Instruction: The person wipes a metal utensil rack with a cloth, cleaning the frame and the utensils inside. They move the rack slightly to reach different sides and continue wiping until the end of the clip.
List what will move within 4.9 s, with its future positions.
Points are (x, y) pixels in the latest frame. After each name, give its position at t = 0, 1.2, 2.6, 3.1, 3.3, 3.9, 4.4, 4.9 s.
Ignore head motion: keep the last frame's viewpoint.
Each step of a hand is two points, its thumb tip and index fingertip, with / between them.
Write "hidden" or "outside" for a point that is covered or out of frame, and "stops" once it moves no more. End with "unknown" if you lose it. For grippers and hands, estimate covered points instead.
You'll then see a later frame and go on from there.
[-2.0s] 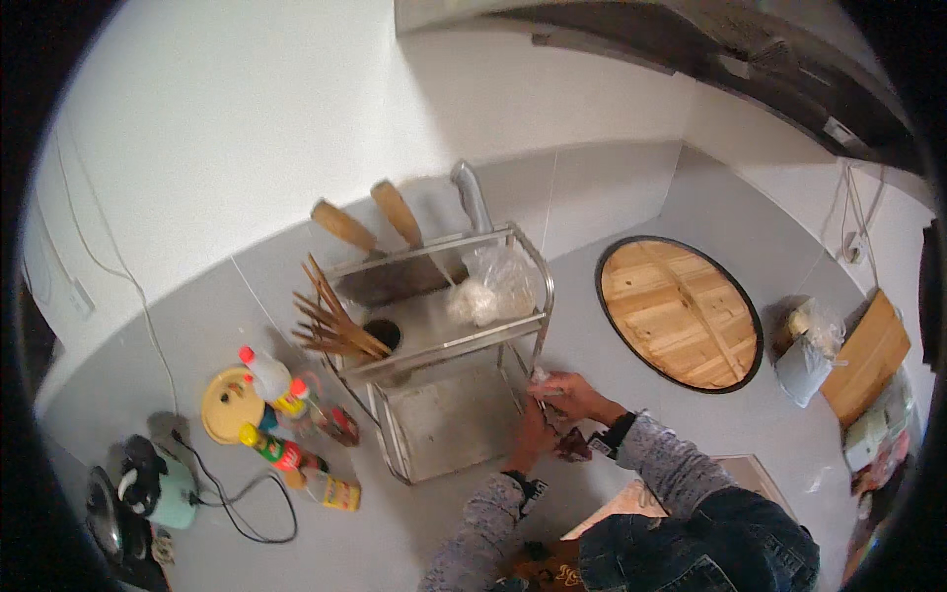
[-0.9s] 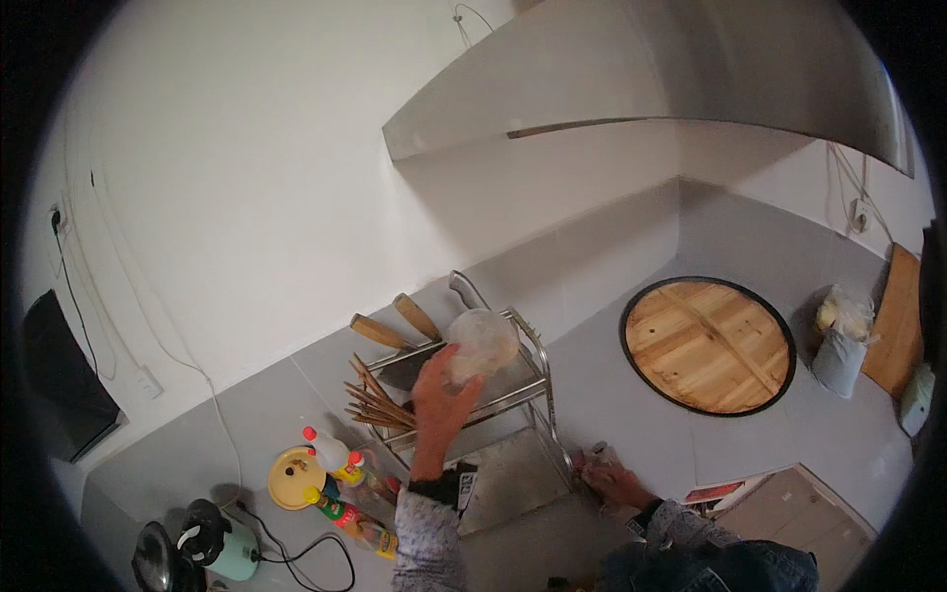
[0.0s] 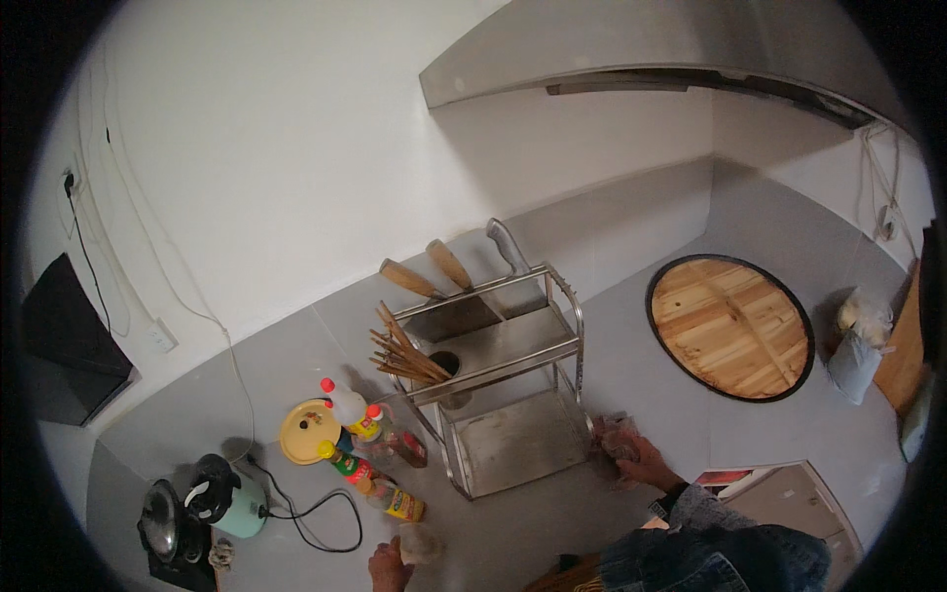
pink cloth: (614, 441) (545, 418) (547, 406) (528, 396) (530, 398) (546, 391) (543, 396) (545, 407)
left hand: (415, 560)/(398, 539) (421, 353)/(382, 340) (426, 358)/(395, 348) stops
right hand: (619, 461)/(619, 435) (482, 334)/(455, 326) (472, 354)/(470, 352) (467, 351)/(461, 347) (489, 344)/(485, 340) (504, 345)/(498, 341) (525, 339)/(531, 334) (475, 367)/(464, 371)

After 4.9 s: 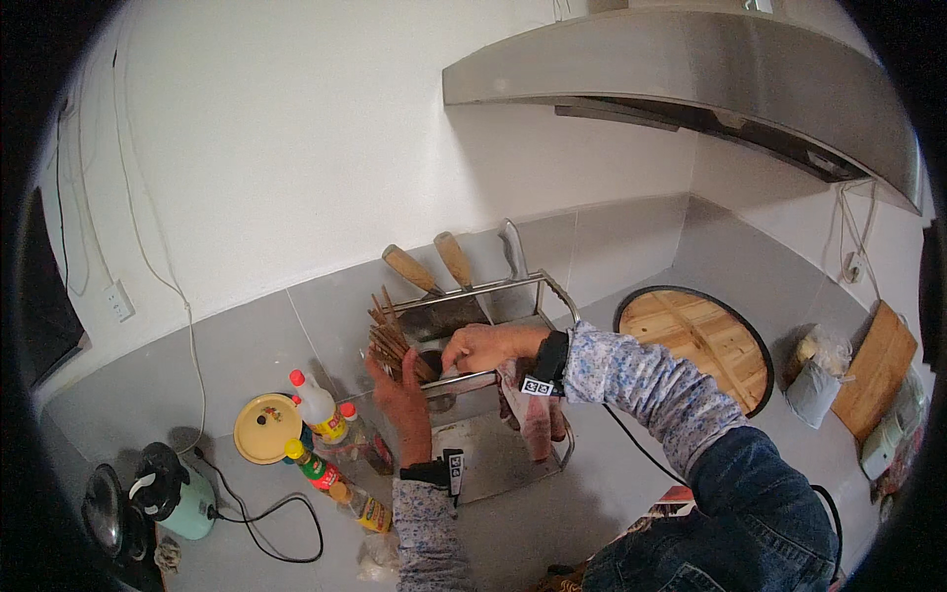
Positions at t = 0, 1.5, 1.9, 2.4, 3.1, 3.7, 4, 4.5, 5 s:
pink cloth: (533, 414) (549, 396) (547, 398) (530, 420) (532, 459) (579, 363) (566, 358) (580, 391) (585, 389)
left hand: (409, 354)/(373, 345) (414, 357)/(383, 348) (416, 355)/(382, 348) (410, 353)/(375, 349) (398, 376)/(362, 361) (533, 377)/(519, 370) stops
right hand: (464, 370)/(450, 373) (532, 347)/(533, 339) (532, 342)/(534, 333) (465, 367)/(469, 364) (556, 427)/(543, 423) (552, 320)/(541, 321) (560, 339)/(551, 345) (541, 328)/(536, 329) (579, 351)/(570, 353)

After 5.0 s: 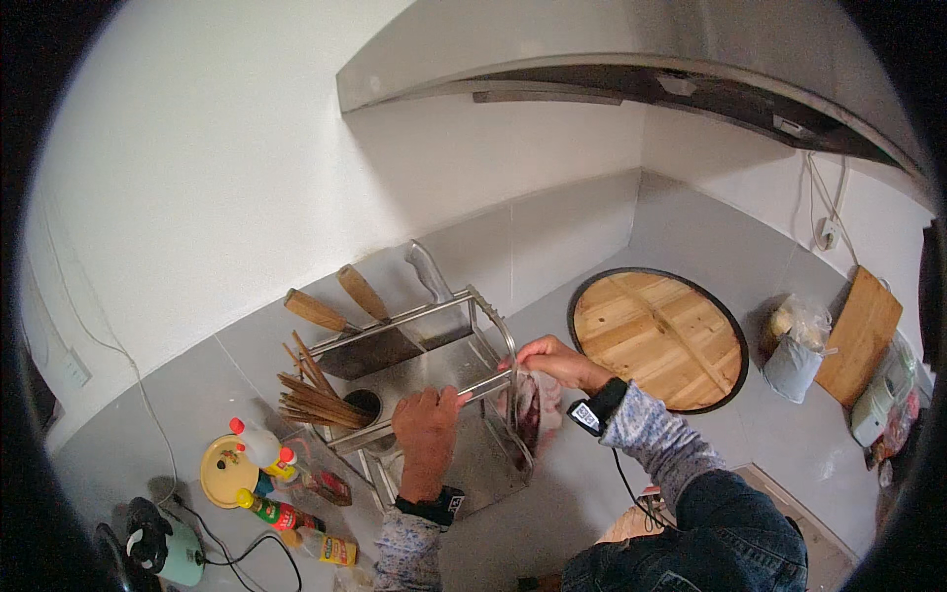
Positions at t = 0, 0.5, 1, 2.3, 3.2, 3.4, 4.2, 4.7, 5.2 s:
pink cloth: (533, 407) (533, 382) (504, 410) (509, 416) (519, 446) (496, 440) (520, 426) (463, 453) (460, 426)
left hand: (464, 399)/(446, 405) (451, 401)/(446, 398) (443, 406)/(441, 405) (443, 403)/(441, 400) (413, 416)/(411, 404) (417, 411)/(408, 404) (405, 405)/(406, 389) (382, 411)/(380, 365) (357, 448)/(326, 434)
right hand: (522, 366)/(512, 369) (530, 371)/(524, 357) (503, 413)/(486, 395) (520, 423)/(509, 413) (468, 437)/(460, 399) (433, 456)/(414, 419) (532, 407)/(516, 378) (471, 397)/(453, 384) (423, 372)/(405, 358)

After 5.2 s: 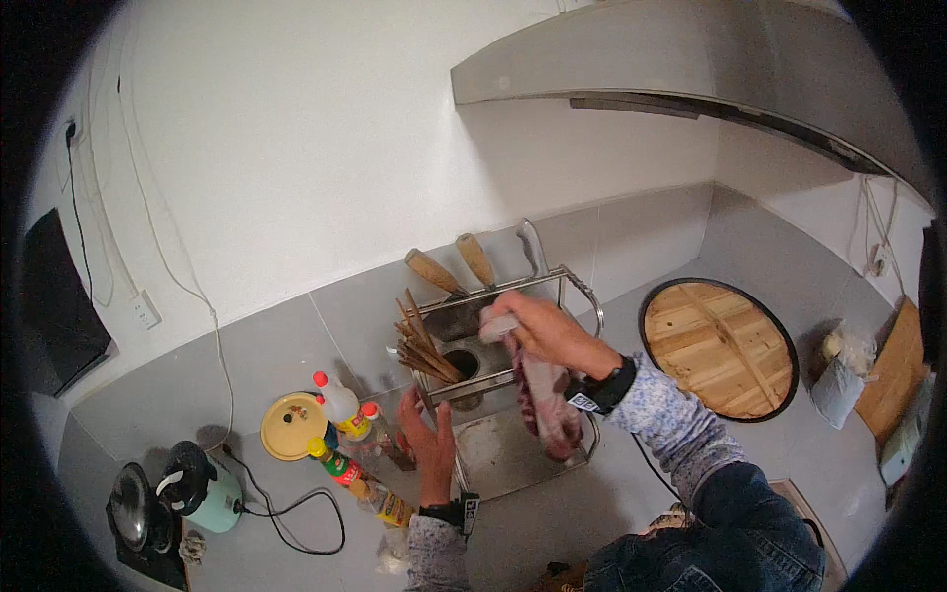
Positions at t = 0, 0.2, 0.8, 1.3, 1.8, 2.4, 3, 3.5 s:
pink cloth: (545, 392) (506, 417) (576, 389) (537, 400) (570, 397) (567, 398) (507, 439) (506, 408)
bunch of wooden chopsticks: (422, 346) (422, 346) (422, 346) (422, 346) (428, 341) (460, 328) (465, 335) (465, 335)
left hand: (441, 408)/(412, 393) (437, 388)/(415, 376) (437, 383)/(430, 373) (441, 384)/(431, 374) (443, 367)/(402, 332) (459, 315)/(431, 287) (412, 385)/(407, 374) (443, 401)/(441, 383)
right hand: (517, 341)/(504, 326) (488, 370)/(468, 363) (535, 334)/(535, 326) (547, 331)/(549, 324) (560, 334)/(550, 324) (544, 353)/(527, 336) (508, 407)/(510, 382) (486, 408)/(490, 382)

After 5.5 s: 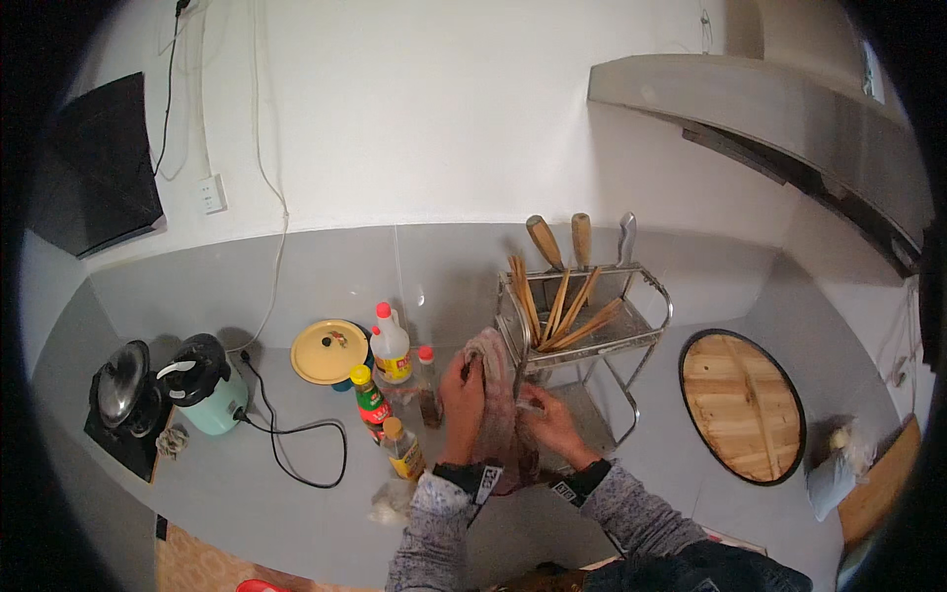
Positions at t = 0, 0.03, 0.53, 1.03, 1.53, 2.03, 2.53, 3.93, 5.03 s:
pink cloth: (496, 403) (495, 398) (494, 391) (494, 394) (492, 416) (490, 390) (483, 402) (469, 409) (606, 449)
left hand: (476, 363)/(475, 356) (475, 352)/(472, 346) (492, 318)/(491, 307) (506, 330)/(509, 325) (502, 355)/(514, 350) (491, 333)/(498, 324) (492, 359)/(500, 357) (461, 353)/(472, 328) (505, 405)/(490, 383)
right hand: (521, 407)/(523, 385) (513, 405)/(516, 384) (500, 392)/(504, 397) (501, 400)/(506, 396) (493, 404)/(497, 380) (495, 413)/(504, 401) (489, 414)/(498, 401) (481, 409)/(487, 412) (618, 437)/(639, 401)

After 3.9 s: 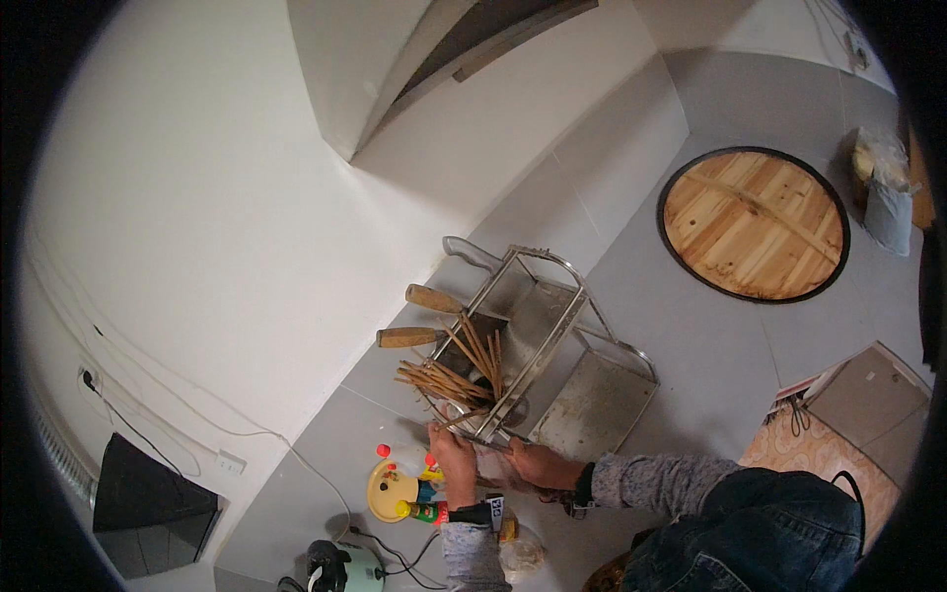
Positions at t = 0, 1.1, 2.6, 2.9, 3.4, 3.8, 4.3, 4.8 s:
pink cloth: (496, 469) (623, 426) (596, 380) (583, 376) (588, 397) (658, 398) (746, 443) (635, 479)
metal utensil rack: (540, 363) (540, 363) (540, 363) (531, 357) (534, 357) (555, 368) (602, 338) (605, 343)
left hand: (455, 435)/(446, 412) (511, 455)/(488, 446) (498, 429)/(510, 441) (498, 432)/(508, 437) (516, 423)/(502, 422) (589, 409)/(562, 408) (712, 380)/(684, 351) (638, 472)/(610, 448)
right hand: (507, 460)/(517, 455) (626, 408)/(621, 361) (574, 344)/(569, 325) (551, 386)/(537, 368) (597, 405)/(585, 398) (668, 358)/(658, 356) (742, 423)/(738, 411) (639, 457)/(632, 434)

